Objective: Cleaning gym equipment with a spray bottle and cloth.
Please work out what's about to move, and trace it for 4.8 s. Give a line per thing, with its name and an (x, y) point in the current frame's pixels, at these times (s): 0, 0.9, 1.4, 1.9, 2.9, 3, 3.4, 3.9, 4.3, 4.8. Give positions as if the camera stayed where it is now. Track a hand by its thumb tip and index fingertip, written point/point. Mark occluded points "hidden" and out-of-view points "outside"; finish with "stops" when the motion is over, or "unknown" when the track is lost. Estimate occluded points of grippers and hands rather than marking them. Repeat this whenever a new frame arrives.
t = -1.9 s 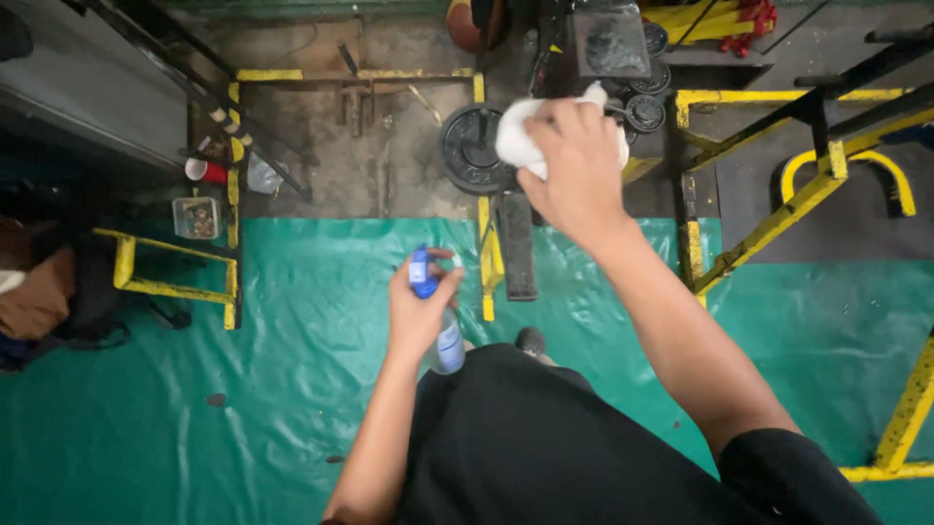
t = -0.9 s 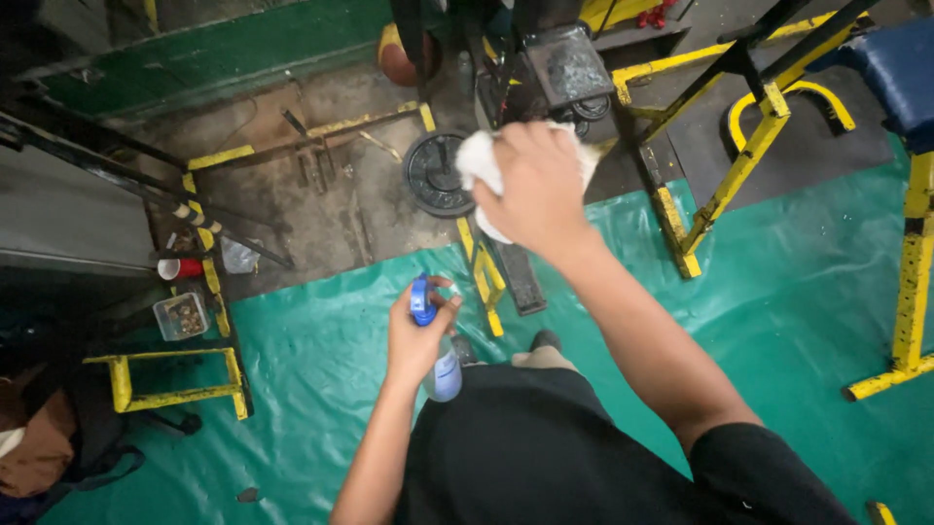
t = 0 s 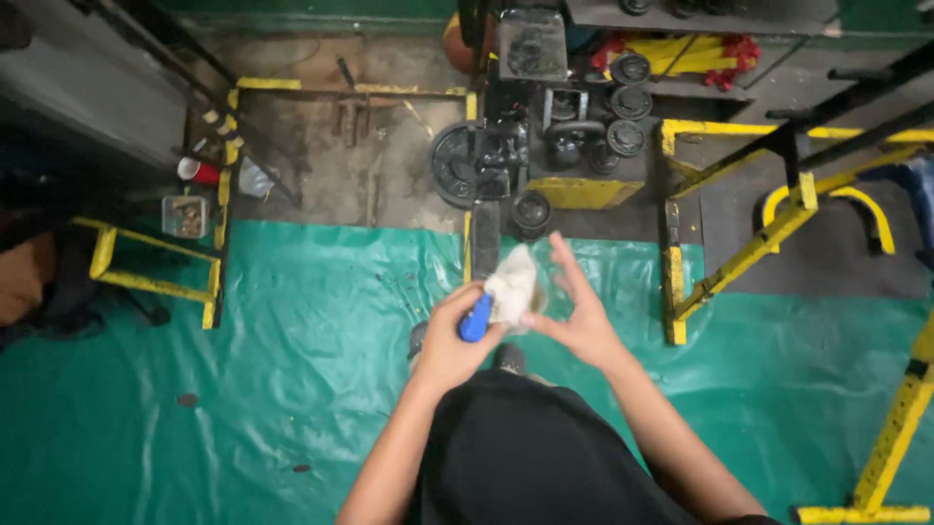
clear spray bottle with blue nozzle: (473, 321) (433, 248) (411, 256) (407, 275) (417, 321) (412, 318) (359, 314) (352, 305) (340, 318) (358, 322)
white cleaning cloth: (512, 287) (488, 192) (477, 181) (553, 210) (567, 173) (560, 118) (485, 77) (557, 93) (521, 89) (542, 122)
left hand: (500, 320)/(489, 296) (462, 208)/(455, 196) (448, 223)/(445, 208) (443, 244)/(438, 234) (444, 281)/(437, 270) (439, 281)/(433, 270) (391, 278)/(387, 266) (386, 277)/(384, 263) (374, 287)/(372, 274) (393, 289)/(389, 274)
right hand: (524, 314)/(538, 252) (506, 183)/(534, 147) (472, 189)/(485, 181) (562, 215)/(556, 215) (582, 189)/(572, 177) (564, 142)/(563, 124) (478, 74)/(504, 39) (546, 105)/(551, 88) (476, 68)/(504, 39) (539, 101)/(543, 85)

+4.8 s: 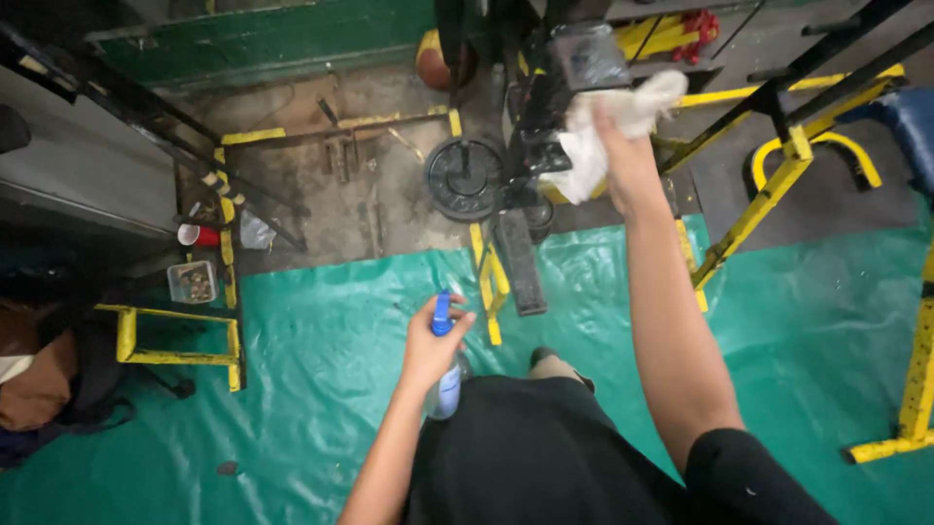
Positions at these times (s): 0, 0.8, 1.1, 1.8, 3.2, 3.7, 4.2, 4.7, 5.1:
clear spray bottle with blue nozzle: (442, 357) (491, 366) (480, 365) (423, 362) (479, 380) (432, 383) (416, 361) (413, 359) (414, 354)
white cleaning cloth: (601, 131) (592, 115) (655, 69) (564, 114) (576, 207) (514, 194) (574, 201) (508, 227) (503, 266)
left hand: (471, 318)/(462, 304) (509, 320)/(496, 308) (500, 320)/(489, 307) (453, 325)/(446, 309) (498, 334)/(485, 322) (454, 338)/(445, 324) (447, 324)/(440, 309) stops
right hand: (601, 112)/(592, 96) (644, 73)/(600, 57) (697, 64)/(652, 35) (526, 114)/(542, 93) (557, 212)/(578, 179) (506, 213)/(522, 168) (558, 210)/(561, 201) (498, 245)/(518, 211) (502, 286)/(508, 252)

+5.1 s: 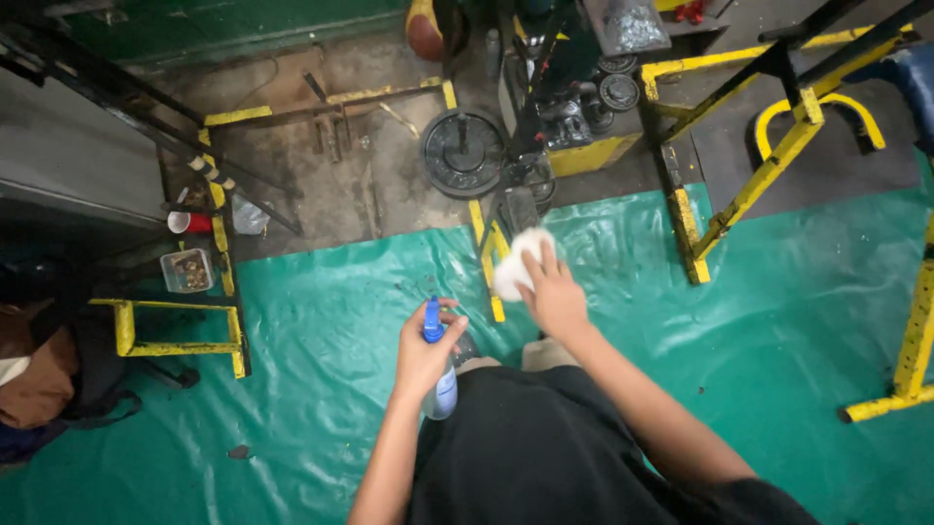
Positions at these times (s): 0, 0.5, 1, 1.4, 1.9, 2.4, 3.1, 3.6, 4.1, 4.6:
clear spray bottle with blue nozzle: (436, 359) (444, 362) (448, 361) (435, 365) (401, 364) (411, 358) (454, 360) (484, 361) (502, 324) (453, 304)
white cleaning cloth: (521, 262) (489, 211) (567, 257) (523, 192) (579, 157) (515, 141) (548, 130) (676, 54) (601, 112) outside
left hand: (465, 321)/(457, 305) (465, 321)/(456, 307) (467, 317)/(456, 303) (457, 323)/(447, 308) (421, 322)/(413, 307) (437, 318)/(430, 302) (442, 311)/(448, 295) (478, 320)/(471, 293) (507, 286)/(498, 254) (469, 267)/(464, 232)
right hand: (520, 282)/(525, 248) (499, 228)/(501, 199) (578, 248)/(566, 253) (527, 158)/(530, 145) (566, 168)/(571, 147) (518, 148)/(527, 134) (537, 138)/(560, 102) (648, 109)/(667, 44) (626, 173)/(628, 138) outside

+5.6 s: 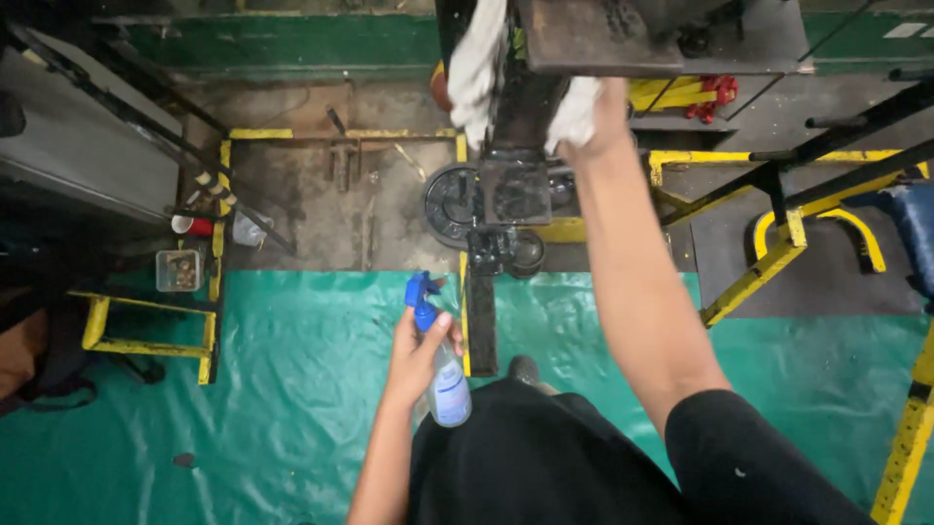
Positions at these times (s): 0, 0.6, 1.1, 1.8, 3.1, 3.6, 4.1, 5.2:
clear spray bottle with blue nozzle: (439, 353) (412, 352) (368, 352) (359, 345) (487, 391) (397, 366) (397, 301) (411, 329)
white cleaning cloth: (525, 88) (533, 298) (500, 254) (521, 215) (517, 357) (460, 367) (462, 296) (470, 313)
left hand: (448, 318)/(442, 285) (419, 319)/(414, 286) (389, 322)/(395, 294) (385, 323)/(390, 286) (513, 394)/(499, 377) (423, 371)/(420, 355) (404, 311)/(404, 283) (440, 303)/(434, 299)
right hand: (601, 49)/(555, 41) (531, 234)/(530, 242) (514, 247)/(502, 248) (550, 208)/(533, 190) (527, 357)/(514, 341) (487, 366)/(490, 343) (476, 308)/(467, 283) (480, 312)/(493, 305)

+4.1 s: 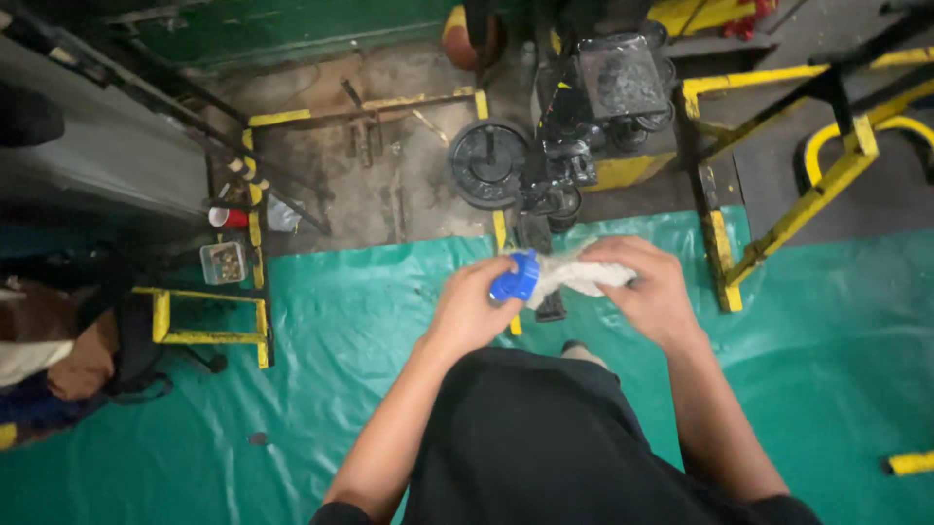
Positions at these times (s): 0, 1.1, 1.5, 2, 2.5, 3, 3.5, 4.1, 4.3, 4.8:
clear spray bottle with blue nozzle: (508, 286) (500, 309) (588, 366) (605, 346) (573, 311) (549, 323) (596, 330) (699, 372) (741, 405) (711, 423)
white cleaning cloth: (579, 274) (561, 286) (645, 352) (587, 307) (522, 269) (469, 337) (484, 315) (583, 344) (588, 374) (631, 440)
left hand: (517, 296)/(512, 266) (530, 279)/(518, 275) (632, 364)/(611, 305) (622, 352)/(602, 328) (560, 329)/(526, 277) (461, 315)/(458, 284) (507, 309)/(501, 286) (529, 349)/(541, 325) (550, 371)/(550, 344) (615, 405)/(612, 365)
right hand: (594, 285)/(585, 260) (573, 284)/(584, 276) (649, 351)/(627, 325) (627, 368)/(623, 336) (573, 320)/(567, 293) (530, 329)/(515, 274) (549, 344)/(559, 281) (663, 344)/(669, 327) (693, 396)/(684, 357) (672, 439)/(659, 400)

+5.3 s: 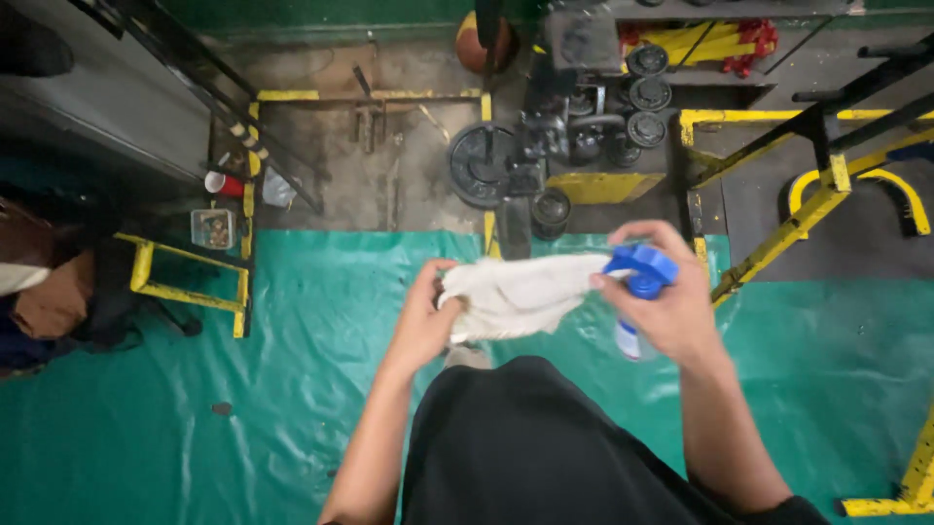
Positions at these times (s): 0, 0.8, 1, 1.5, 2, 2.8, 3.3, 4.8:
clear spray bottle with blue nozzle: (636, 298) (617, 259) (629, 266) (678, 341) (673, 393) (581, 264) (579, 337) (595, 261)
white cleaning cloth: (518, 296) (487, 243) (480, 245) (585, 315) (604, 344) (501, 256) (525, 269) (517, 286)
left hand: (463, 302)/(463, 271) (386, 245)/(387, 233) (384, 257)/(380, 240) (533, 318)/(522, 298) (604, 352)/(600, 324) (455, 261)/(470, 228) (486, 285)/(497, 267) (520, 256)/(551, 248)
right hand: (593, 281)/(617, 264) (586, 234)/(600, 220) (604, 242)/(616, 225) (648, 316)/(658, 299) (635, 370)/(624, 340) (549, 260)/(551, 234) (555, 312)/(560, 301) (601, 277)/(584, 225)

